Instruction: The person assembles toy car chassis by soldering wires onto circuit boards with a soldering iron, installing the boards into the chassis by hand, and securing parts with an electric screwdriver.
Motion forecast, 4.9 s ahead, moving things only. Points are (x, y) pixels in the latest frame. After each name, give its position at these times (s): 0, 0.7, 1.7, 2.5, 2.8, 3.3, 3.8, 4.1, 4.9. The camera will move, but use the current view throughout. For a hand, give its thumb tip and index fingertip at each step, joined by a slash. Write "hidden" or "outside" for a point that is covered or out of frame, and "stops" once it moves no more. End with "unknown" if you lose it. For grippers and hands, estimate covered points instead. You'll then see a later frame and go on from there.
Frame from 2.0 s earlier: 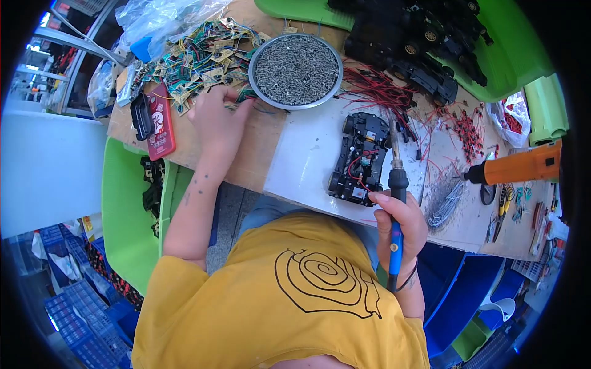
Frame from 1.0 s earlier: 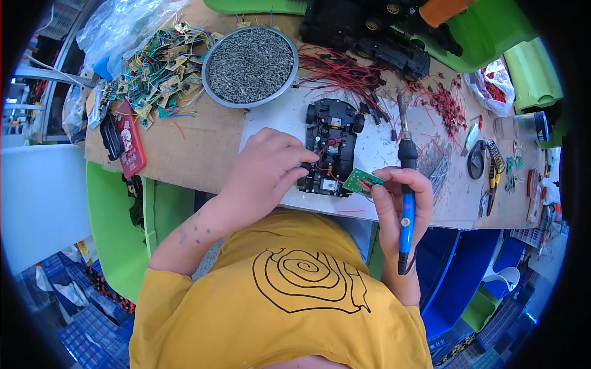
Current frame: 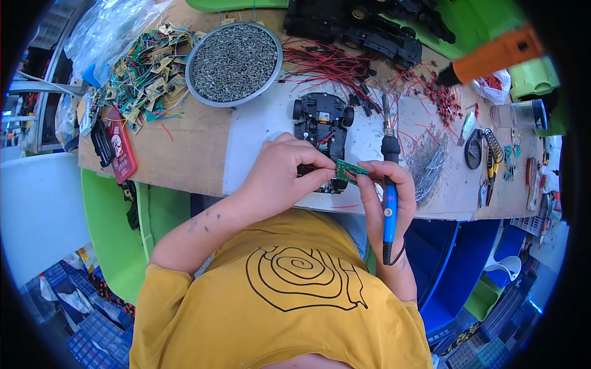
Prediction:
blue soldering iron: (391, 169) (387, 226) (385, 166) (392, 208) (383, 220) (380, 219) (389, 151) (378, 149) (365, 171)
small circuit board with wires: (351, 172) (349, 162) (349, 161) (345, 155) (347, 153) (345, 153) (348, 154) (344, 158) (289, 164)
left hand: (328, 179)/(326, 171) (329, 167)/(327, 167) (325, 163)/(326, 157) (325, 154)/(323, 155) (327, 153)/(324, 154) (327, 153)/(324, 155) (329, 159)/(327, 154) (350, 177)/(352, 155) (299, 144)/(302, 141)
right hand: (361, 179)/(371, 164) (371, 229)/(388, 215) (356, 167)/(369, 148) (362, 216)/(387, 190) (368, 219)/(381, 205) (363, 216)/(377, 201) (351, 169)/(383, 122) (348, 175)/(366, 124) (341, 179)/(349, 158)

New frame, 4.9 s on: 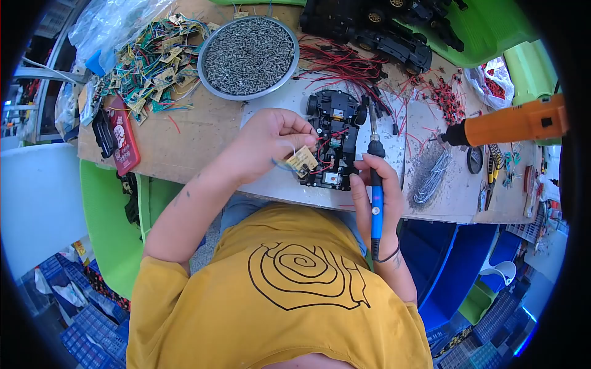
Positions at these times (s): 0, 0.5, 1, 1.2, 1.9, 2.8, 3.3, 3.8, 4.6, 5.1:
blue soldering iron: (377, 172) (366, 160) (388, 194) (386, 205) (393, 207) (387, 207) (388, 202) (365, 168) (400, 174) (399, 173)
small circuit board with wires: (302, 161) (334, 182) (328, 170) (328, 171) (329, 170) (321, 162) (322, 160) (326, 160) (320, 157) (321, 157)
left hand: (314, 141)/(316, 138) (339, 168)/(342, 161) (328, 157)/(324, 150) (327, 157)/(323, 150) (326, 156)/(322, 150) (314, 155)/(313, 150) (317, 152)/(313, 150) (322, 153)/(317, 151) (330, 125)/(321, 125) (335, 125)/(322, 120)
right hand: (353, 178)/(363, 158) (357, 163)/(353, 137) (370, 196)/(385, 174) (370, 203)/(383, 185) (374, 206)/(388, 188) (369, 203)/(383, 187) (370, 199)/(384, 182) (333, 180)/(349, 153) (378, 175)/(398, 149) (381, 169)/(394, 155)

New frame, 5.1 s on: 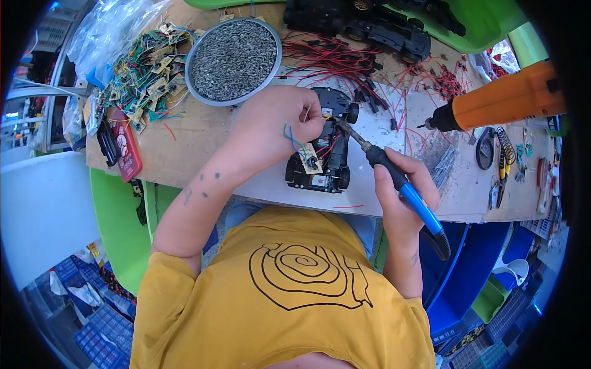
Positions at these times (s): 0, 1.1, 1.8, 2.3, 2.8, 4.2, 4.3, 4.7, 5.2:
blue soldering iron: (393, 173) (400, 182) (389, 179) (382, 173) (377, 169) (392, 243) (389, 241) (387, 240) (395, 239)
left hand: (322, 124)/(309, 120) (308, 122)/(306, 118) (312, 126)/(308, 122) (314, 122)/(310, 100) (313, 121)/(308, 95) (311, 183)/(311, 178) stops
right hand: (373, 170)/(387, 154) (383, 177)/(396, 160) (372, 174)/(384, 155) (366, 169)/(377, 152) (361, 164)/(372, 147) (376, 236)/(388, 223) (373, 234)/(385, 221) (371, 233)/(382, 220) (380, 233)/(391, 219)

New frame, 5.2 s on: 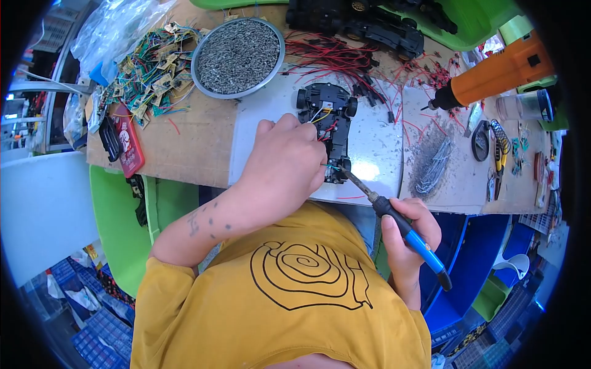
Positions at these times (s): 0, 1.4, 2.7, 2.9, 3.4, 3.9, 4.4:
blue soldering iron: (398, 221) (385, 230) (509, 161) stops
small circuit board with wires: hidden (308, 141) (304, 148) (303, 147) (315, 144) (327, 136) (327, 135)
left hand: (315, 168)/(314, 166) (316, 182)/(313, 178) (293, 164)/(294, 144) (292, 165)/(294, 149) (305, 161)/(308, 140) (315, 156)/(322, 134) (312, 153)/(322, 135)
right hand: (382, 219)/(393, 204) (370, 229)/(381, 214) (481, 161)/(483, 151) (383, 154)/(384, 139) (352, 156)/(344, 143) (351, 159)/(346, 147) (351, 158)/(345, 148)

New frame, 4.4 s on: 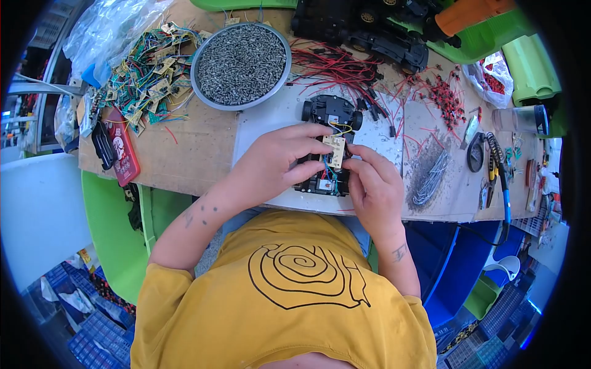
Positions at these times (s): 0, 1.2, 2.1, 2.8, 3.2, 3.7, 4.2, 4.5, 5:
orange electric screwdriver: (469, 13) (469, 13) (469, 13) (469, 13) (504, 122) (499, 179) (493, 195) (479, 194) (475, 195)
left hand: (317, 169)/(328, 151) (316, 172)/(327, 153) (238, 76)/(235, 72) (331, 164)/(333, 158) (335, 163)/(336, 155) (335, 164)/(336, 156) (333, 162)/(335, 155) (333, 155)/(331, 152) (330, 155)/(329, 149)
right hand: (354, 173)/(350, 164) (340, 173)/(347, 148) (334, 172)/(345, 144) (486, 73)/(521, 75) (513, 103)/(481, 49) (518, 179)/(486, 115) (498, 194)/(474, 134) (458, 190)/(448, 128) (447, 189)/(442, 126)

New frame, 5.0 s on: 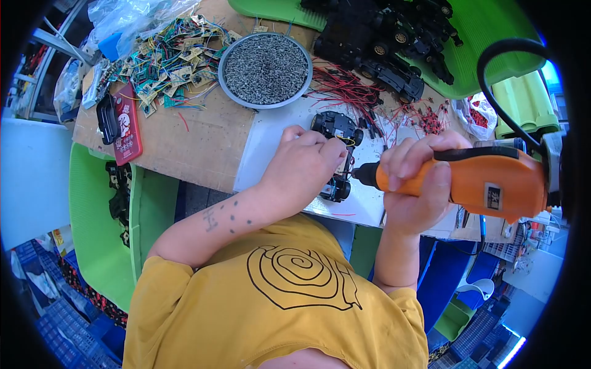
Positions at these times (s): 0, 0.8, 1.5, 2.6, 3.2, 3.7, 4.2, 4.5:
small circuit board with wires: (338, 162) (338, 162) (338, 162) (338, 162) (99, 176) hidden hidden hidden
black toy car chassis: (334, 156) (334, 155) (335, 157) (334, 156) (103, 171) (119, 188) stops
orange electric screwdriver: (460, 178) (456, 176) (468, 155) (449, 135) (477, 133) (481, 58) stops
black toy car chassis: (340, 41) (340, 41) (340, 41) (340, 41) (340, 41) (347, 37) (332, 93) (306, 144)
red wire with black connector: hidden hidden hidden hidden hidden hidden (370, 114) (373, 128)
left hand: (337, 160)/(337, 154) (336, 165)/(337, 156) (330, 166)/(334, 156) (340, 182)/(329, 143) (106, 183)/(83, 175) (334, 33)/(322, 27) (317, 89)/(304, 88) (293, 139)/(291, 122)
right hand: (443, 169)/(437, 134) (430, 166)/(427, 138) (463, 139)/(447, 107) (424, 109)/(417, 95) (475, 114)/(476, 103) (413, 121)/(418, 117) (380, 120)/(383, 118) (380, 140)/(385, 141)

